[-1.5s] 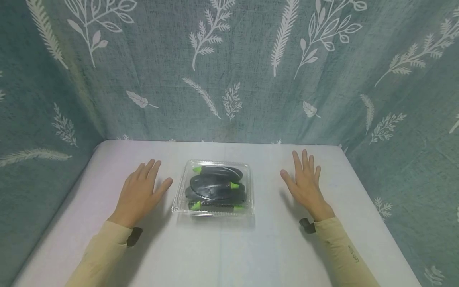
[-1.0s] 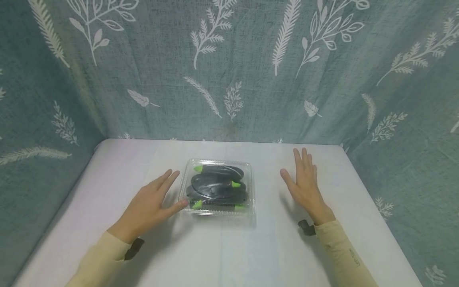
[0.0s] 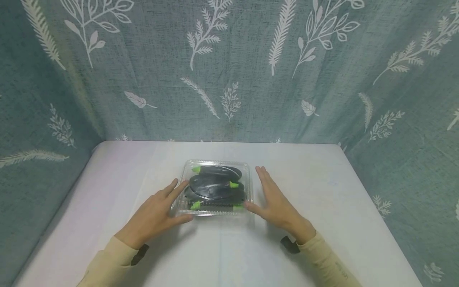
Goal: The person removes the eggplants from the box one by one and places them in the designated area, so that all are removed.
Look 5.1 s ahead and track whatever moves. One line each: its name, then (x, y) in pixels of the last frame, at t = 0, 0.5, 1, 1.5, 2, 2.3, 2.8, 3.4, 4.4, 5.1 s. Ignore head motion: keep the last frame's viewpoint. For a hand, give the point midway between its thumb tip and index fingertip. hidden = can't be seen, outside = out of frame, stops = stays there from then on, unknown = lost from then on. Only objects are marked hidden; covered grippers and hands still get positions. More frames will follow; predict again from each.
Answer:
left hand: (185, 199) (184, 197) (184, 198) (184, 197) (178, 193) (179, 193) (182, 195) stops
right hand: (245, 184) (234, 194) (234, 195) (235, 193) (235, 193) (236, 194) (236, 193) (236, 191) (239, 195) (240, 198)

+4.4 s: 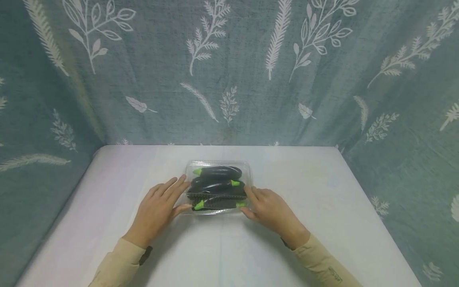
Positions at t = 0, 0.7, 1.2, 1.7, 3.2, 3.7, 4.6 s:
clear plastic clamshell box: (217, 187) (217, 188) (217, 187) (218, 187) (219, 181) (219, 171) (220, 169)
left hand: (184, 194) (184, 194) (184, 195) (184, 194) (179, 164) (182, 152) (185, 148)
right hand: (238, 197) (239, 199) (240, 200) (242, 199) (250, 165) (247, 153) (246, 152)

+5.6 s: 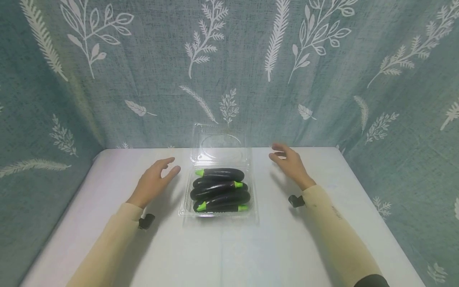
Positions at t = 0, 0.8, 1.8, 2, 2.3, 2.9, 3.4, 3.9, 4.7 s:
dark eggplant with green stem: (223, 199) (223, 199) (223, 200) (223, 200) (223, 201) (223, 197) (235, 182) (258, 170) (281, 169)
left hand: (172, 162) (185, 195) (188, 200) unknown
right hand: (265, 149) (249, 161) (222, 198) (222, 199) (221, 200) (222, 196) (235, 180) (258, 171) (278, 170)

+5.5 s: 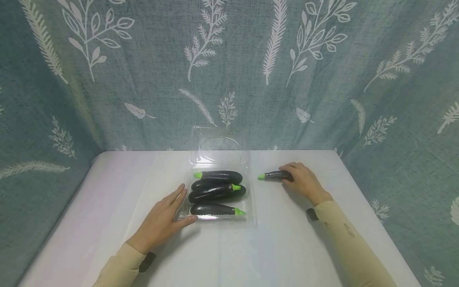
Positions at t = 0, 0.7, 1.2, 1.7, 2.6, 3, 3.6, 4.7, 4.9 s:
dark eggplant with green stem: (214, 192) (214, 192) (214, 192) (214, 192) (214, 193) (214, 193) (214, 192) (238, 176) (248, 174)
right hand: (275, 175) (261, 167) (238, 164) (217, 179) (208, 189) (208, 190) (210, 188) (238, 176) (246, 174)

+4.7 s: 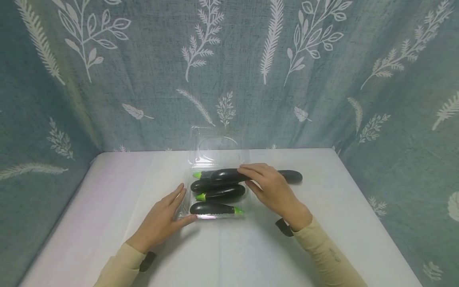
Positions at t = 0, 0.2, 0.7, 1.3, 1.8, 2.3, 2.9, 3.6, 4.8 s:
dark eggplant with green stem: (237, 175) (246, 173) (266, 170) (283, 176) (282, 182) (283, 184) stops
right hand: (236, 175) (245, 173) (264, 171) (278, 177) (278, 182) (279, 184) (279, 185) (276, 179) (234, 171)

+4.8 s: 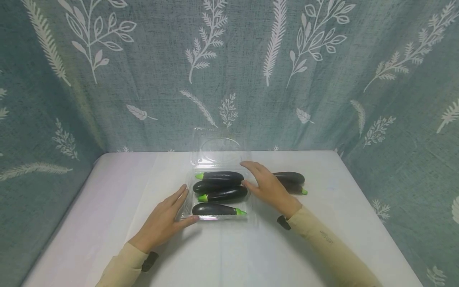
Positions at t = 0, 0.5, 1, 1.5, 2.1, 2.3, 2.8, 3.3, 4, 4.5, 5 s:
dark eggplant with green stem: (220, 176) (220, 176) (221, 176) (221, 174) (230, 170) (237, 168) (252, 167) (267, 171) (286, 184) (288, 194) (288, 198)
right hand: (236, 172) (224, 176) (222, 177) (224, 175) (236, 172) (243, 171) (258, 171) (272, 174) (289, 187) (292, 195) (291, 197)

